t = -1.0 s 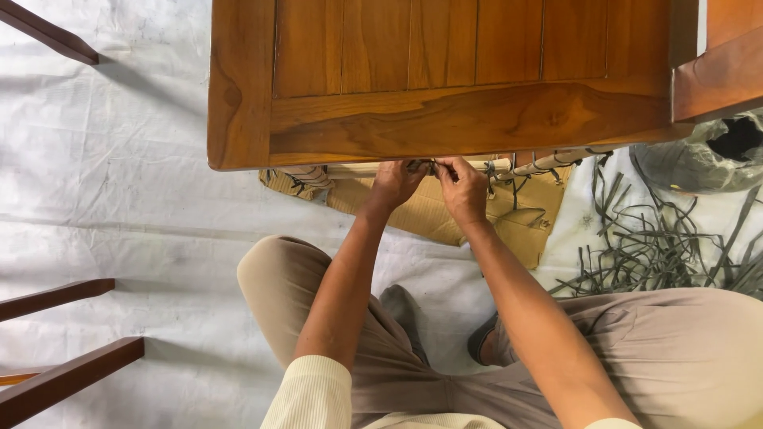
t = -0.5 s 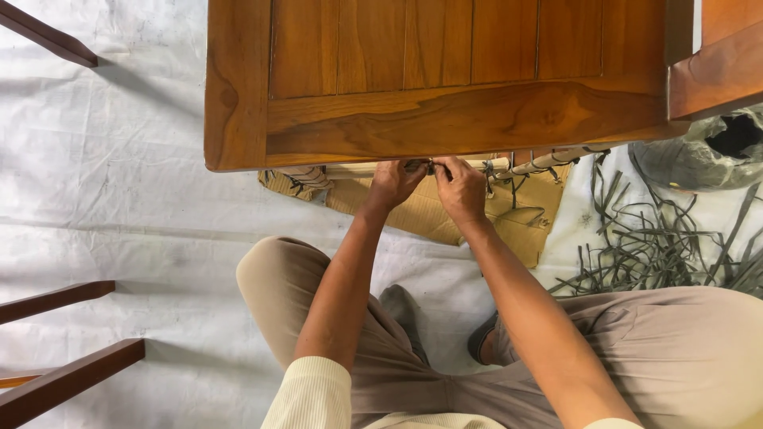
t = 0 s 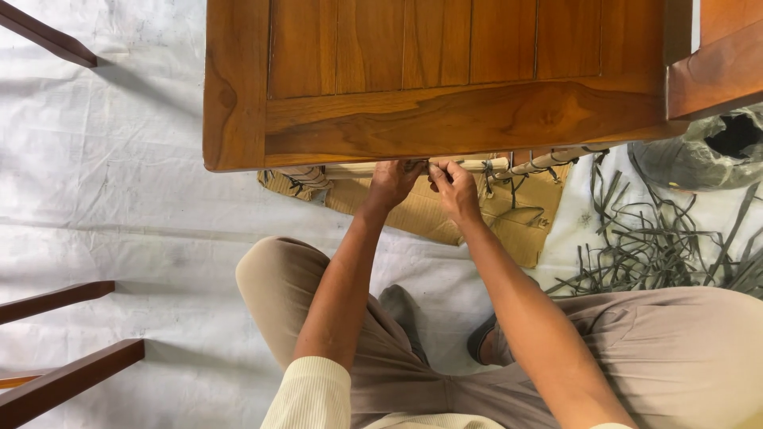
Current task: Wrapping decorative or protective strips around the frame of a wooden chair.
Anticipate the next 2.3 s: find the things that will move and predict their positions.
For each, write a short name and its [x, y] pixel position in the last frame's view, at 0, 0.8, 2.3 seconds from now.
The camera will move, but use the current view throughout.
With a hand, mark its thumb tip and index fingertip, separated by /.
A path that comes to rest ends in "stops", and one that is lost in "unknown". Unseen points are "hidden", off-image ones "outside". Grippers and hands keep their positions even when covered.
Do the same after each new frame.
left hand: [425, 164]/[420, 154] [420, 165]/[416, 157] [452, 235]/[445, 235]
right hand: [432, 167]/[430, 170] [433, 178]/[432, 182] [456, 248]/[455, 235]

